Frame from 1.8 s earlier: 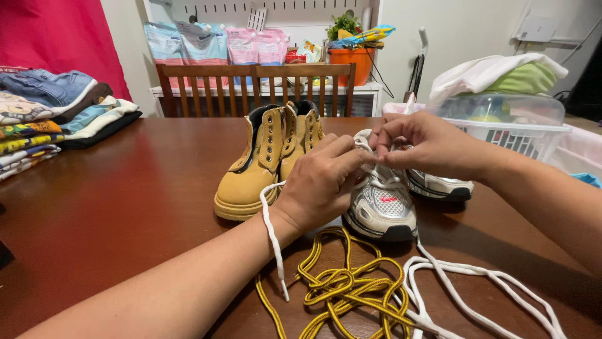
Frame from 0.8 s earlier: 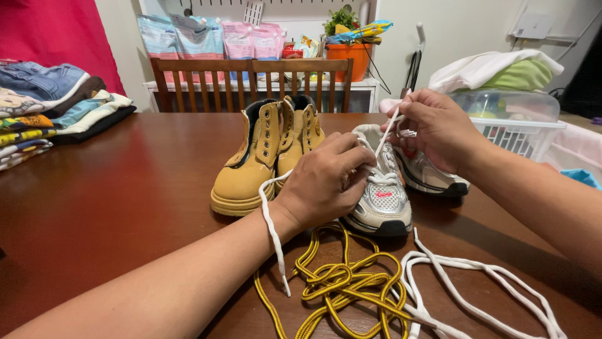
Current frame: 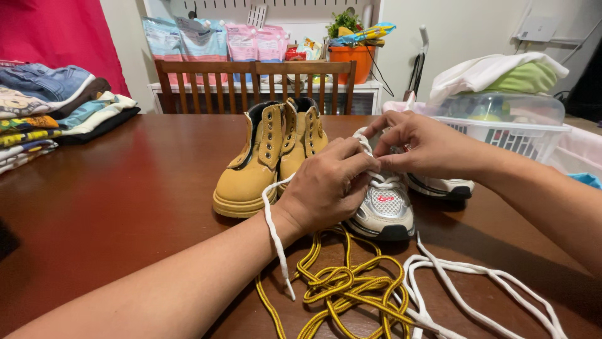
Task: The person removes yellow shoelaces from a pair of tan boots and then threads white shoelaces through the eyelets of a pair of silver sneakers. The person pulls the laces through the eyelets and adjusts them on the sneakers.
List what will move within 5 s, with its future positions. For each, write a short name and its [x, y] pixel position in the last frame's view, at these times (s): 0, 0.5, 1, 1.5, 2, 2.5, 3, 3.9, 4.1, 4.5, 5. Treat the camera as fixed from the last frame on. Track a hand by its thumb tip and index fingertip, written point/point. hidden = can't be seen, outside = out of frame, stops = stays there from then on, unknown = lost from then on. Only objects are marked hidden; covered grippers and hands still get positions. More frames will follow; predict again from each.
white shoelace: [378, 173] [377, 176] [377, 175] [377, 176] [378, 177] [378, 174] [380, 170] [375, 172] [379, 168] [381, 169] [389, 181]
left hand: [368, 181]/[373, 170] [366, 182]/[372, 170] [365, 182]/[369, 171] [366, 183]/[370, 172] [369, 182]/[371, 173] [367, 179]/[369, 167] [371, 179]/[368, 163] [356, 151]/[343, 153] [350, 146]/[338, 158] [329, 144]/[323, 142] [379, 193]/[378, 182]
right hand: [377, 168]/[379, 169] [377, 173]/[382, 174] [375, 171]/[386, 159] [378, 180]/[381, 179] [377, 181]/[362, 160] [379, 165]/[381, 170] [382, 147]/[385, 153] [388, 152]/[393, 150] [401, 123]/[401, 115] [428, 88]/[432, 80] [401, 189]/[389, 184]

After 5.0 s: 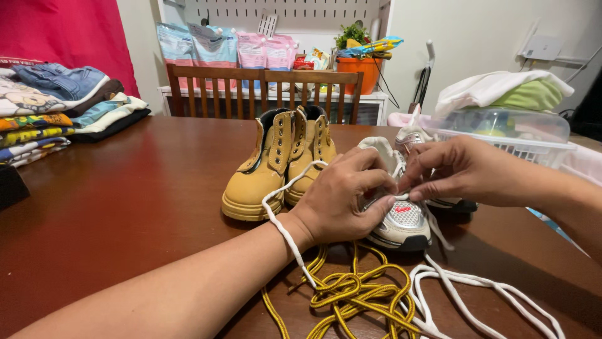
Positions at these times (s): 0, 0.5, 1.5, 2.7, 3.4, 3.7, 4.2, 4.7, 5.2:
left hand: [390, 203]/[389, 192] [398, 200]/[391, 190] [378, 196]/[380, 195] [382, 202]/[386, 197] [387, 200]/[391, 190] [385, 202]/[391, 190] [382, 196]/[381, 188] [384, 191]/[383, 184] [381, 181]/[374, 179]
right hand: [412, 200]/[399, 195] [416, 194]/[419, 193] [411, 197]/[403, 195] [405, 193]/[405, 192] [416, 189]/[420, 191] [417, 184]/[422, 190] [419, 176]/[410, 173] [413, 174]/[397, 168] [401, 166]/[400, 164]

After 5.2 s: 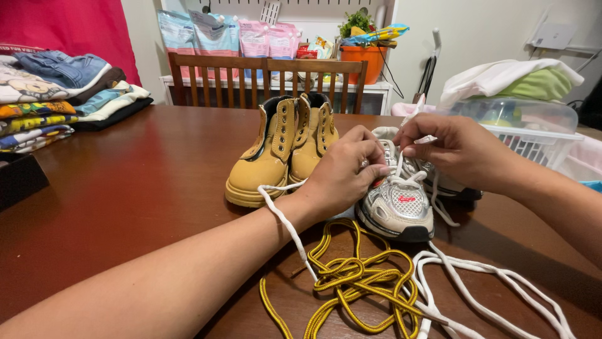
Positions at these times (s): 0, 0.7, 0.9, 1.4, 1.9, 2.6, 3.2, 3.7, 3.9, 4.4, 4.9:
silver sneaker: [397, 194] [398, 195] [401, 195] [403, 195] [406, 197] [413, 197] [397, 197] [395, 198] stops
white shoelace: [400, 174] [401, 172] [409, 172] [406, 174] [412, 178] [417, 165] [408, 164] [409, 167] [406, 165] [402, 160] [400, 163]
left hand: [386, 170]/[379, 168] [385, 162]/[383, 149] [402, 170]/[394, 167] [399, 165]/[397, 167] [405, 170]/[404, 167] [414, 175]/[406, 178] [407, 178]/[395, 179] [412, 180]/[402, 175] [408, 175]/[398, 173] [395, 163]/[389, 166] [392, 176]/[386, 171]
right hand: [406, 154]/[405, 152] [421, 170]/[415, 162] [428, 183]/[422, 179] [417, 188]/[413, 183] [428, 174]/[426, 175] [419, 150]/[399, 147] [402, 153]/[406, 156] [404, 158]/[413, 148] [400, 153]/[411, 140] [405, 128]/[414, 126] [407, 136]/[406, 136]

